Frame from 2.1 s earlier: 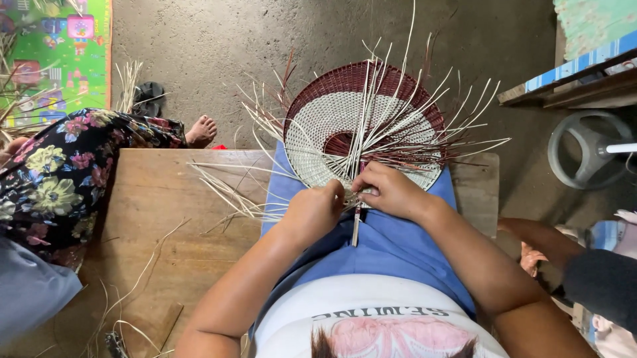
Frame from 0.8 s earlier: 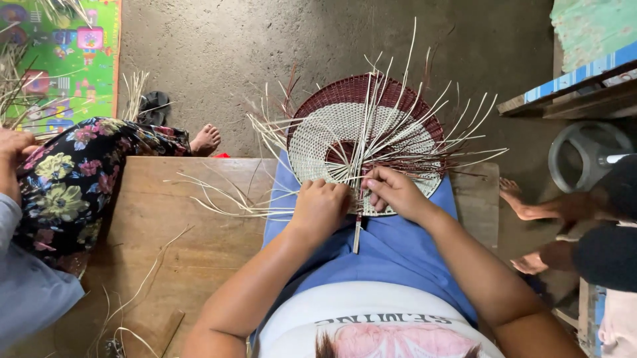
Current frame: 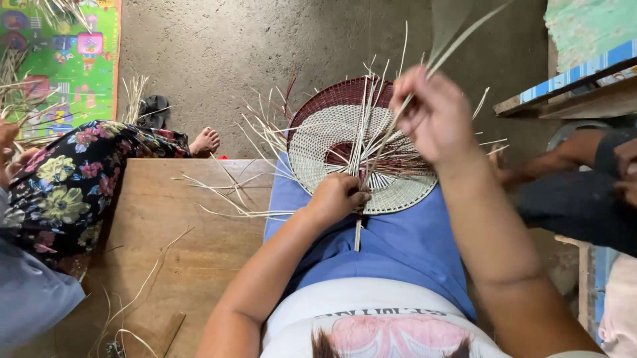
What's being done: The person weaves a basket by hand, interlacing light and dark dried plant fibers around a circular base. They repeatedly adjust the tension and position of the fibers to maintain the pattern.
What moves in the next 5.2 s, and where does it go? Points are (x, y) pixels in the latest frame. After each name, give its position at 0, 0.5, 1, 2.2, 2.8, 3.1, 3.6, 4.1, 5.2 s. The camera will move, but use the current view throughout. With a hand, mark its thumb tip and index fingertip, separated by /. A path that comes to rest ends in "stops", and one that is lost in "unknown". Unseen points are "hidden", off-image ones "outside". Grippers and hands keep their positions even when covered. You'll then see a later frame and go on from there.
right hand: (410, 80)/(397, 88) (399, 197)/(381, 166) (363, 205)/(367, 192) (372, 195)/(371, 189) (365, 199)/(363, 196) (373, 192)/(370, 189) (371, 193)/(378, 185) (380, 198)/(377, 188) (480, 183)/(474, 180)

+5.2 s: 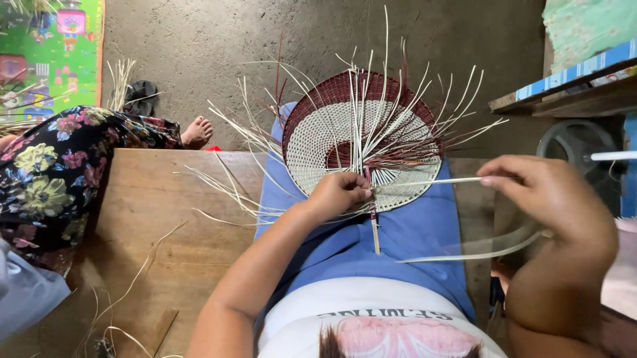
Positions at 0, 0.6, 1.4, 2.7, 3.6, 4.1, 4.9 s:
left hand: (370, 194)/(367, 193) (366, 196)/(368, 188) (352, 190)/(349, 186) (365, 190)/(361, 184) (361, 201)/(361, 194) (361, 197)/(360, 192) (366, 195)/(361, 188)
right hand: (485, 181)/(479, 179) (378, 193)/(376, 178) (383, 196)/(379, 188) (378, 201)/(378, 198) (372, 215)/(374, 208) (370, 216)/(372, 212) (378, 215)/(377, 213)

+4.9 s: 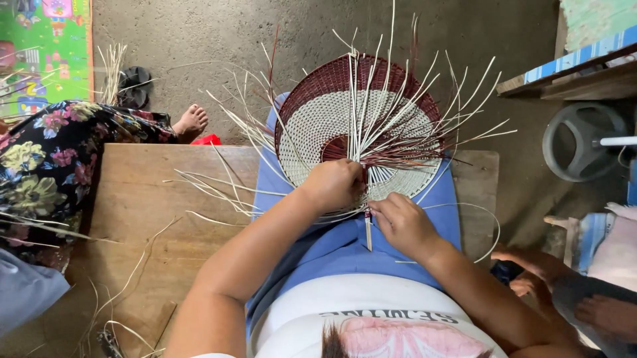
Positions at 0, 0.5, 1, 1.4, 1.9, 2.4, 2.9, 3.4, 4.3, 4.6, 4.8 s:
left hand: (361, 189)/(356, 181) (361, 188)/(355, 183) (363, 189)/(358, 181) (369, 189)/(364, 191) (366, 197)/(368, 193) (367, 189)/(360, 195) (363, 189)/(356, 190) (364, 190)/(352, 191) (365, 191)/(361, 180) stops
right hand: (373, 210)/(372, 208) (372, 210)/(371, 202) (373, 210)/(373, 205) (375, 211)/(372, 202) (381, 161)/(384, 168) (332, 138)/(327, 140) (369, 189)/(362, 181) (369, 188)/(361, 179) (371, 187)/(368, 184) stops

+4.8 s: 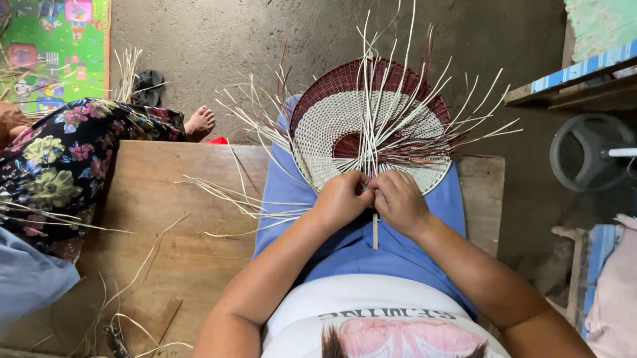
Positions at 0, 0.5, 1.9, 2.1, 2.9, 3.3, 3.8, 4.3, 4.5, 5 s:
left hand: (371, 192)/(368, 186) (369, 191)/(368, 183) (374, 199)/(370, 198) stops
right hand: (376, 190)/(372, 187) (377, 190)/(372, 184) (378, 197)/(380, 197) (377, 198)/(379, 193) (382, 207)/(384, 194) (380, 209)/(382, 199) (413, 236)/(411, 227) (461, 228)/(447, 220) (468, 241)/(461, 237) (420, 220)/(419, 204)

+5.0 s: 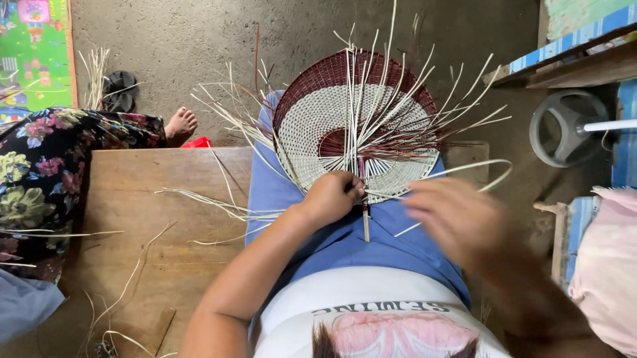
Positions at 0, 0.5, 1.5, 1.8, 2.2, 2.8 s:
left hand: (359, 190)/(358, 192) (356, 189)/(353, 186) (352, 189)/(349, 186) (350, 188)/(348, 185) (351, 208)/(344, 196) (351, 170)/(335, 158)
right hand: (410, 213)/(408, 197) (370, 188)/(375, 181) (370, 185)/(375, 180) (371, 186)/(375, 180) (370, 200)/(367, 190) (366, 195)/(363, 189)

